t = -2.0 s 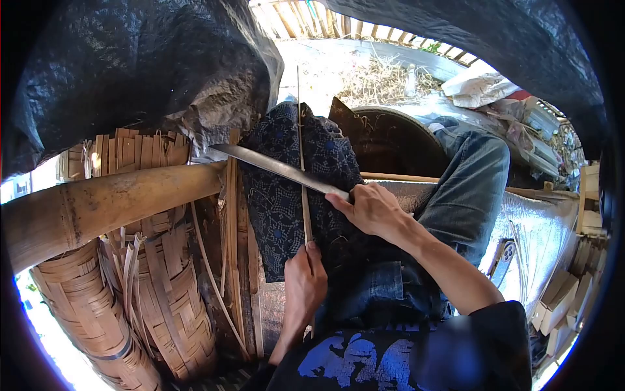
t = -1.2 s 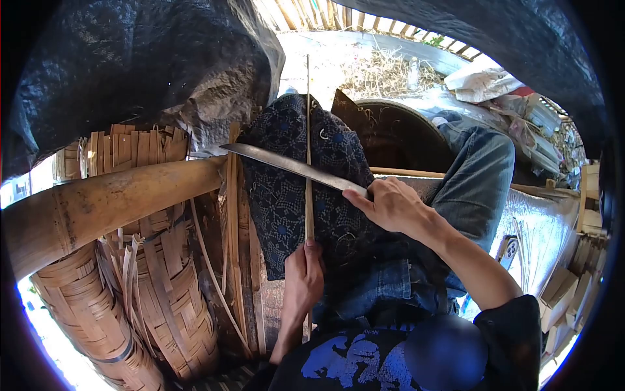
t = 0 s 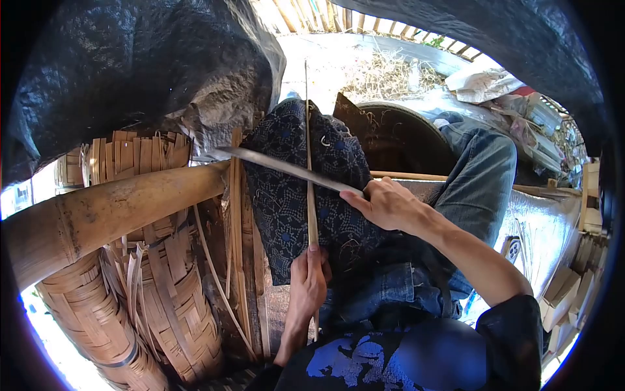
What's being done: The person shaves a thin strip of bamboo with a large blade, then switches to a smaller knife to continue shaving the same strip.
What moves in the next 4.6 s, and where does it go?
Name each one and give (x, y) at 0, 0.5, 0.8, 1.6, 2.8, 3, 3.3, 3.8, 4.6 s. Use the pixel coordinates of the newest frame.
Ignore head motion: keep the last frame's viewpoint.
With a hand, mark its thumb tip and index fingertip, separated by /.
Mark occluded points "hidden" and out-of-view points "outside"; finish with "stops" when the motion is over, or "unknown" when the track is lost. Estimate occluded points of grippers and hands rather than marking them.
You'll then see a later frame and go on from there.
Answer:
thin tapered bamboo strip: (311, 195) (311, 193) (313, 200) (315, 200) (315, 202) (316, 205) (319, 210) stops
large machete blade: (300, 173) (300, 164) (289, 166) (302, 184) (299, 180) (299, 182) (289, 177) (308, 142) (289, 176)
left hand: (310, 242)/(325, 264) (308, 240)/(324, 256) (311, 247)/(323, 265) (309, 247)/(322, 269) (311, 250)/(326, 270) (319, 255)/(325, 273) (326, 265)/(326, 282) (317, 273)/(326, 296) (321, 267)/(328, 286)
right hand: (344, 193)/(381, 210) (337, 188)/(374, 203) (328, 185)/(369, 205) (352, 205)/(388, 215) (346, 203)/(386, 217) (345, 203)/(384, 220) (332, 200)/(371, 218) (339, 169)/(370, 198) (333, 200)/(371, 216)

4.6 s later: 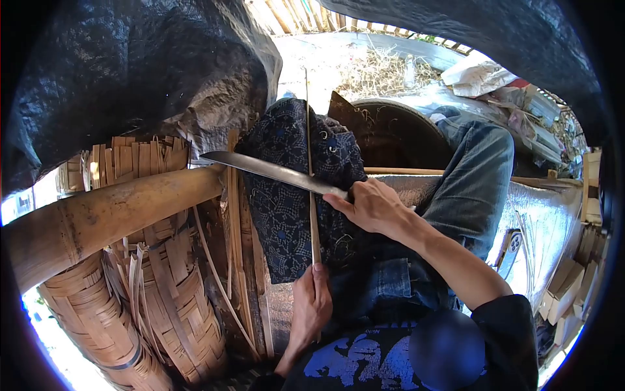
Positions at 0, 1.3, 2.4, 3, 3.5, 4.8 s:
thin tapered bamboo strip: (313, 210) (311, 205) (309, 208) (307, 202) (308, 217) (311, 189)
large machete blade: (283, 175) (287, 136) (279, 182) (289, 178) (291, 171) (301, 172)
left hand: (317, 263)/(325, 283) (306, 264)/(319, 285) (313, 266)/(326, 287) (299, 257)/(312, 276) (304, 281)/(315, 304) (318, 229)/(319, 246)
right hand: (327, 197)/(367, 212) (327, 159)/(362, 181) (332, 204)/(365, 212) (339, 198)/(380, 213) (327, 190)/(365, 210) (350, 195)/(386, 212)

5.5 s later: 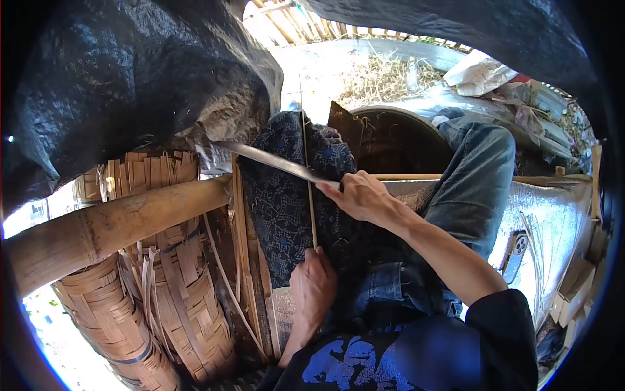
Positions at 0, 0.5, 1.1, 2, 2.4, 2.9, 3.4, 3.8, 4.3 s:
thin tapered bamboo strip: (311, 205) (296, 199) (292, 190) (302, 205) (288, 199) (285, 195) (294, 201) (291, 202) (303, 212)
large machete blade: (285, 166) (288, 126) (287, 197) (283, 150) (283, 129) (281, 181) (284, 190) (275, 189) (285, 164)
left hand: (321, 249)/(319, 265) (288, 238)/(300, 254) (299, 225)/(300, 241) (308, 244)/(307, 257) (284, 231)/(304, 242) (282, 222)/(297, 229) (294, 220)/(304, 230) (290, 223)/(308, 229) (297, 234)/(312, 240)
right hand: (331, 189)/(330, 184) (333, 152)/(364, 182) (338, 217)/(359, 221) (334, 179)/(314, 164) (319, 161)/(349, 199) (327, 205)/(368, 228) (346, 223)/(336, 209) (331, 220)/(360, 220) (338, 197)/(340, 186)

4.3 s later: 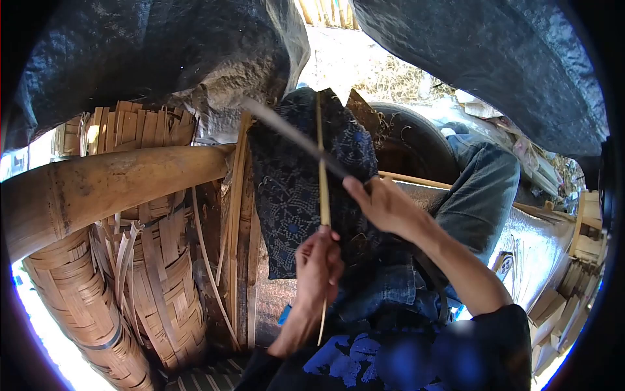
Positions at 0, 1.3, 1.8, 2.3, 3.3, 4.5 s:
thin tapered bamboo strip: (324, 200) (308, 197) (301, 186) (312, 178) (318, 192) (324, 193)
large machete blade: (305, 144) (305, 128) (322, 134) (321, 164) (302, 138) (287, 171)
left hand: (315, 224)/(330, 232) (318, 261)/(303, 272) (302, 246)/(296, 243) (308, 211)/(321, 218) (315, 234)/(329, 237) (327, 232)/(325, 233)
right hand: (359, 190)/(358, 178) (361, 165)/(360, 159) (372, 190)/(396, 201) (378, 199)/(405, 226) (350, 182)/(351, 176) (335, 197)/(370, 207)

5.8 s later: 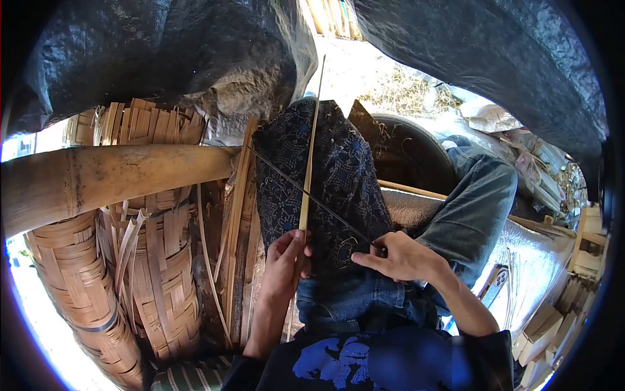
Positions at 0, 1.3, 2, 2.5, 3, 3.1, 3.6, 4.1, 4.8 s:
thin tapered bamboo strip: (306, 195) (302, 194) (306, 180) (306, 177) (308, 169) stops
large machete blade: (317, 202) (321, 203) (317, 203) (348, 154) (475, 247) (508, 214) hidden hidden hidden
small knife with blue handle: (449, 324) (449, 324) (449, 324) (449, 324) (449, 324) (449, 324) (449, 324) (449, 324) (460, 292)
left hand: (297, 230)/(307, 236) (289, 216)/(300, 234) (292, 215)/(305, 235) stops
right hand: (355, 259)/(386, 270) (388, 259)/(405, 248) (390, 253)/(399, 232) (387, 231)/(393, 205) (461, 272)/(476, 253) (483, 289)/(493, 273) (453, 317)/(457, 318) (462, 322)/(468, 317) (461, 317)/(461, 319)

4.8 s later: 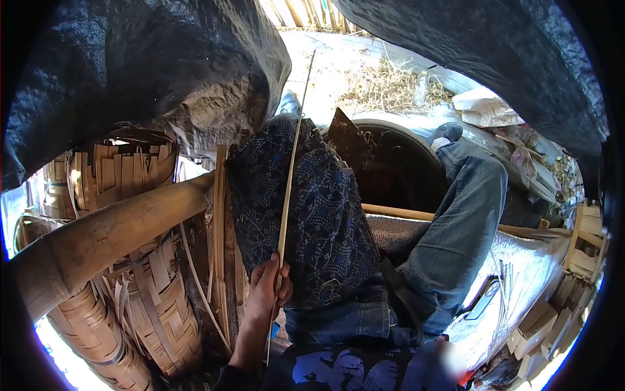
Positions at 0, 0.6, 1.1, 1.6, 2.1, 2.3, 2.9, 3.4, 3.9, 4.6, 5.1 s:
thin tapered bamboo strip: (286, 203) (286, 204) (290, 209) (290, 208) (287, 209) (286, 208) (297, 209) (271, 213) (278, 220) stops
small knife with blue handle: (453, 305) (458, 272) (374, 229) (329, 246) (316, 240) (311, 233) (322, 250) (293, 230) (295, 201) (308, 156) (321, 142)
left hand: (270, 255)/(285, 273) (272, 254)/(285, 274) (278, 252)/(292, 272) (277, 250)/(292, 271) (279, 251)/(292, 271) (284, 255)/(295, 275) (291, 254)/(301, 270) (264, 253)/(279, 271) (268, 261)/(282, 277) (265, 260)/(277, 280) (263, 263)/(272, 282)
right hand: (451, 328)/(452, 328) (457, 287)/(452, 281) (386, 249)/(385, 243) (339, 254)/(351, 251) (313, 250)/(339, 253) (309, 243)/(334, 247) (321, 257)/(345, 262) (298, 242)/(323, 247) (300, 212)/(324, 221) (312, 160)/(326, 161) (326, 142)/(336, 151)

